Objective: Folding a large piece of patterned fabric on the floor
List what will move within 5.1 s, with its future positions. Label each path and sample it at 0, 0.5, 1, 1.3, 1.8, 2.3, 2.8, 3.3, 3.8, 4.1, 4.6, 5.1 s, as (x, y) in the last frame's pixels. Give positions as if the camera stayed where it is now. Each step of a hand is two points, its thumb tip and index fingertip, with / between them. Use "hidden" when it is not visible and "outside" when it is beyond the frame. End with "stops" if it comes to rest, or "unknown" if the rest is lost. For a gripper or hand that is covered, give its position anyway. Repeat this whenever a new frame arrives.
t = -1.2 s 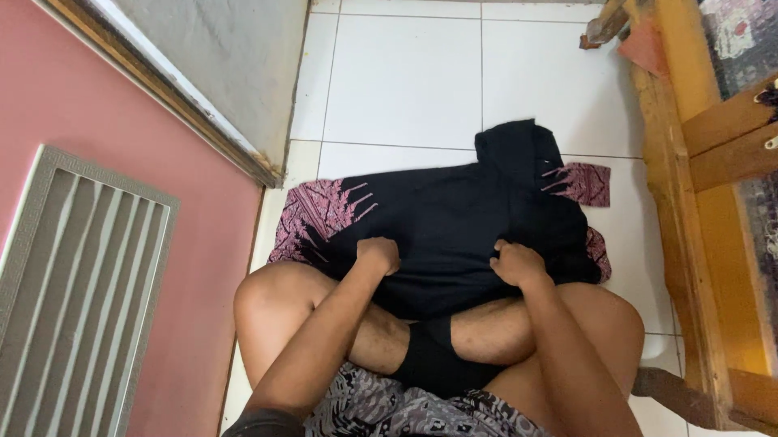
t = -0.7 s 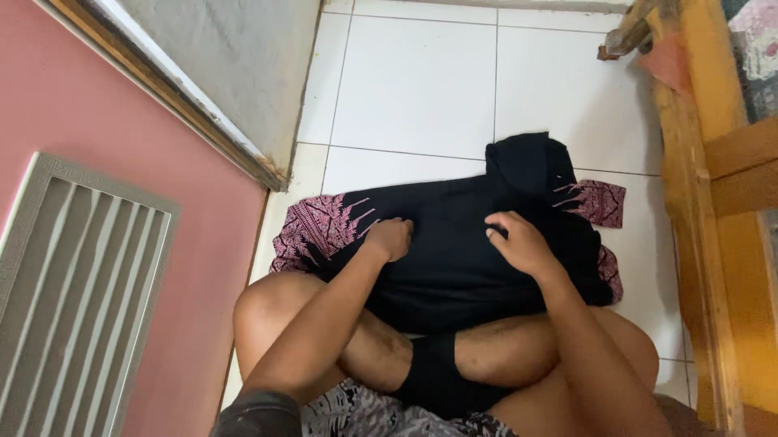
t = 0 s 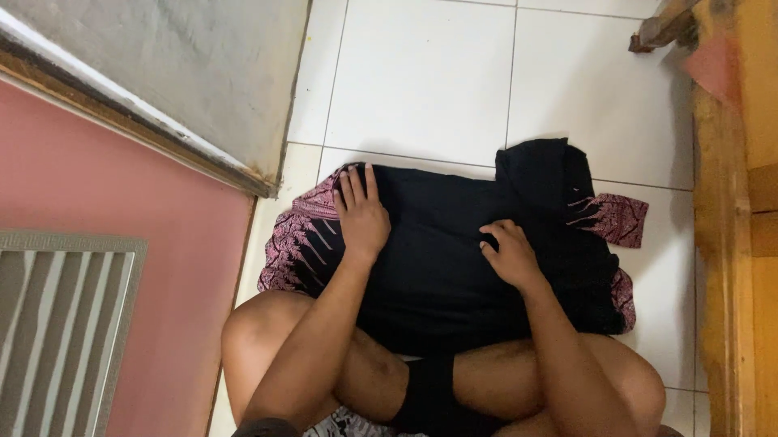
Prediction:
left hand: (377, 209)/(366, 167) (358, 207)/(331, 171) (391, 241)/(380, 204) (390, 221)/(383, 193) (399, 223)/(394, 192) (406, 263)/(393, 203) (417, 268)/(425, 214) (419, 265)/(419, 209) (409, 229)/(392, 186) (388, 199)/(357, 177) (381, 194)/(366, 169) (372, 184)/(364, 162)
right hand: (484, 242)/(482, 230) (481, 246)/(479, 232) (494, 242)/(498, 224) (493, 240)/(497, 223) (510, 225)/(516, 210) (487, 258)/(507, 209) (484, 236)/(481, 211) (469, 241)/(471, 219) (474, 235)/(480, 207) stops

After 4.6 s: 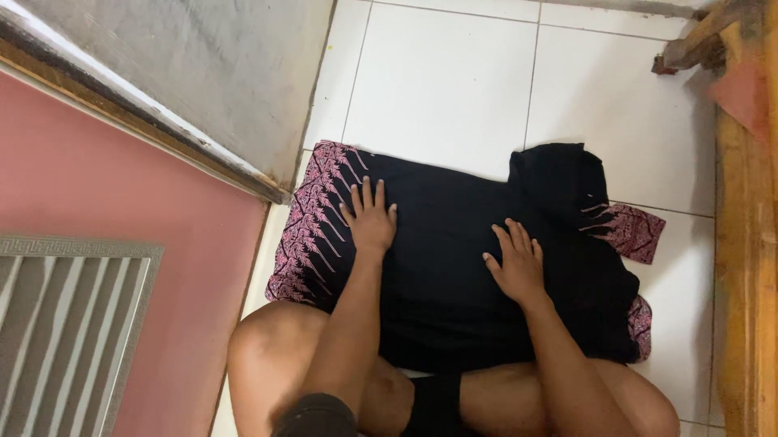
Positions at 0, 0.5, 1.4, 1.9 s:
left hand: (394, 208)/(380, 182) (386, 197)/(379, 174) (466, 278)/(475, 267) (443, 321)/(452, 309)
right hand: (486, 255)/(494, 227) (487, 251)/(495, 228) (502, 279)/(505, 264) (513, 326)/(508, 313)

